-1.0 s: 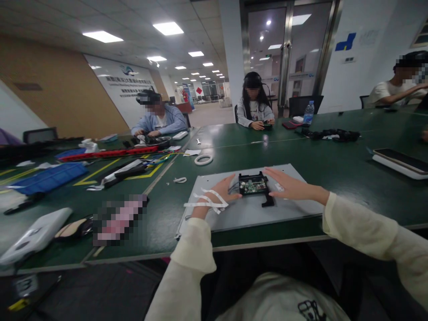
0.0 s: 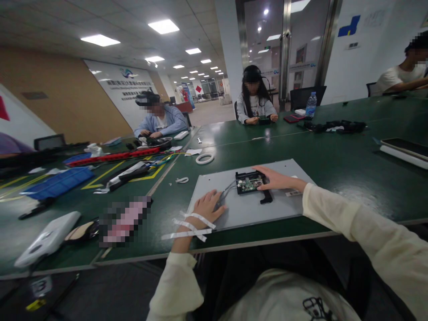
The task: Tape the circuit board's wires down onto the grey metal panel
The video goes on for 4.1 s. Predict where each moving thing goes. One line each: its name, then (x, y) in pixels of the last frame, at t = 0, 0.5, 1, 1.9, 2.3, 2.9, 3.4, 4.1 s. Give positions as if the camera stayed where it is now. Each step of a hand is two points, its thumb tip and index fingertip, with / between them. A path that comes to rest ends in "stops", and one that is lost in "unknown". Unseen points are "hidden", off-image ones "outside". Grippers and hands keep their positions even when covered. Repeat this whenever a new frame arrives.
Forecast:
circuit board in black frame: (249, 183) (254, 179) (254, 179) (262, 181) stops
white tape strip: (199, 218) (207, 210) (204, 209) (244, 180) (242, 184) (253, 164) stops
white tape strip: (191, 227) (199, 216) (197, 217) (241, 187) (237, 191) (231, 190) stops
white tape strip: (187, 234) (198, 221) (195, 222) (243, 194) (241, 197) (234, 193) (230, 190) (234, 194)
left hand: (223, 206)/(222, 195) (229, 200)/(226, 188) (227, 201)/(226, 188) (256, 166)/(255, 170) (253, 171)/(253, 175) (242, 162)/(245, 168) (246, 158)/(250, 165) (242, 159)/(242, 156)
right hand: (259, 190)/(252, 167) (261, 186)/(254, 165) (262, 185)/(255, 164) (263, 164)/(261, 170) (255, 181)/(262, 190) (264, 169)/(268, 177) stops

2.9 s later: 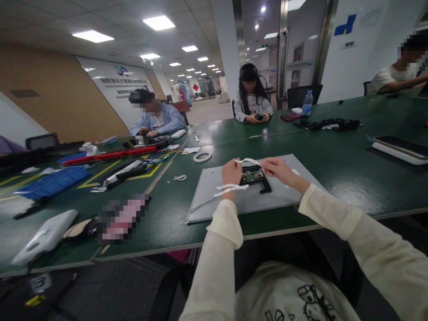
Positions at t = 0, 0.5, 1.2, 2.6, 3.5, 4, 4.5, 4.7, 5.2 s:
white tape strip: (249, 160) (252, 164) (250, 164) (261, 167) (261, 168) (259, 167) stops
white tape strip: (228, 186) (229, 184) (229, 186) (234, 181) (236, 179) (236, 183) stops
white tape strip: (231, 190) (227, 187) (231, 190) (235, 185) (237, 183) (236, 188) (237, 191) (236, 190) (233, 189)
left hand: (239, 159)/(242, 166) (243, 155)/(246, 162) (239, 156)/(238, 154) (256, 167)/(257, 166) (256, 167)/(256, 167) (255, 169)/(255, 164) (246, 163)/(247, 159) (244, 164)/(246, 160) (241, 163)/(243, 160)
right hand: (260, 165)/(264, 174) (260, 164)/(267, 173) (259, 165)/(266, 173) (266, 169)/(268, 175) (266, 172)/(271, 173) (268, 171)/(273, 176) (256, 173)/(256, 184) (253, 185)/(258, 193) (255, 182)/(260, 187)

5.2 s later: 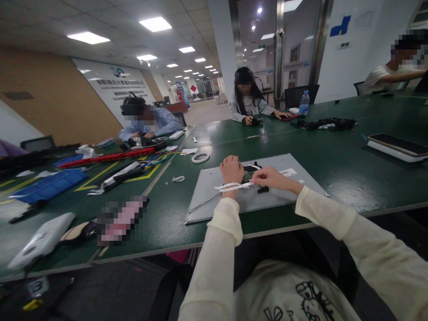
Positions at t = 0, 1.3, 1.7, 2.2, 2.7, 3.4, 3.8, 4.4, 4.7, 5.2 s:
white tape strip: (234, 185) (258, 168) (263, 179) (263, 182) stops
white tape strip: (231, 189) (230, 185) (237, 196) (240, 198) (234, 197) (232, 197) (233, 198) (233, 169) (218, 171) (225, 185)
left hand: (238, 163)/(240, 161) (259, 171)/(257, 178) (257, 178)/(260, 177) (258, 182)/(258, 179) (252, 185)/(252, 184) (250, 186)/(252, 188) (250, 183)/(251, 184) (225, 172)/(225, 173) (198, 172)/(198, 169) (220, 180)/(221, 172)
right hand: (252, 182)/(257, 187) (262, 167)/(268, 176) (267, 175)/(275, 182) (266, 179)/(274, 183) (274, 177)/(281, 179) (269, 172)/(275, 178) (252, 183)/(257, 197) (237, 174)/(237, 188) (224, 179)/(218, 185) (229, 192)/(224, 193)

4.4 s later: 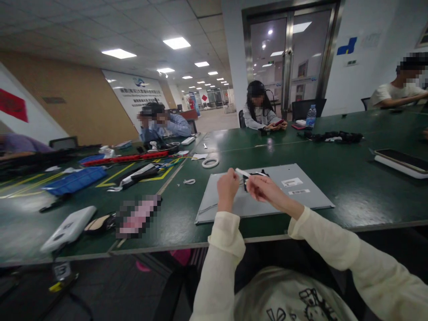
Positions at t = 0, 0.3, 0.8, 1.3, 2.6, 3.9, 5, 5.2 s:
white tape strip: (243, 173) (230, 174) (234, 188) (234, 184) (238, 181) (236, 184) stops
left hand: (236, 176)/(236, 177) (211, 174)/(211, 172) (230, 183)/(231, 176) (226, 178)/(228, 180) (237, 181)/(237, 179) (235, 185)/(238, 183) unknown
right hand: (249, 178)/(248, 190) (234, 182)/(228, 187) (238, 195)/(234, 195) (237, 191)/(231, 193) (239, 192)/(232, 195) (238, 191)/(233, 194) (233, 204)/(231, 213) (231, 212)/(228, 220)

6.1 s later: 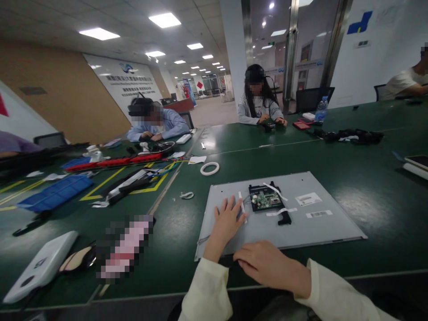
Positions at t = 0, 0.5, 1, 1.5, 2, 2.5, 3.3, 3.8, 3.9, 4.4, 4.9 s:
left hand: (244, 216)/(242, 201) (251, 228)/(247, 214) (256, 240)/(256, 225) (257, 241)/(257, 227) (257, 241)/(259, 230) (257, 243)/(261, 232) (257, 243)/(260, 231) (256, 243)/(259, 231) (256, 243)/(259, 231) (280, 221)/(282, 215) (290, 225)/(289, 215)
right hand: (241, 265)/(236, 266) (256, 279)/(251, 278) (264, 290)/(256, 288) (265, 292)/(257, 291) (267, 293)/(258, 292) (267, 294)/(259, 292) (267, 293)/(258, 292) (269, 286)/(262, 285) (274, 261)/(268, 260) (291, 192)/(286, 195) (293, 206)/(293, 213)

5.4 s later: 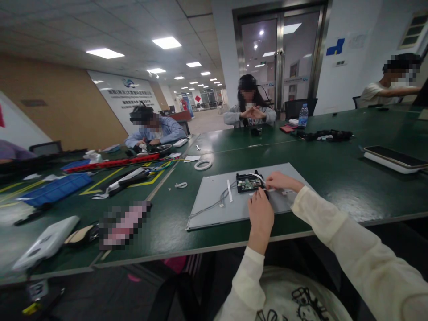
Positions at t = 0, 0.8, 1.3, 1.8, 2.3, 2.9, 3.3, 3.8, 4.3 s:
left hand: (263, 200)/(262, 189) (266, 201)/(264, 190) (267, 200)/(265, 190) (267, 201)/(265, 190) (269, 201)/(265, 190) (269, 201)/(265, 190) (268, 200)/(267, 190) (273, 201)/(277, 196) (276, 206)/(280, 201)
right hand: (269, 184)/(270, 189) (260, 179)/(255, 175) (259, 179)/(256, 178) (259, 177)/(255, 176) (265, 174)/(259, 173) (268, 176)/(263, 179) (259, 180)/(254, 172) unknown

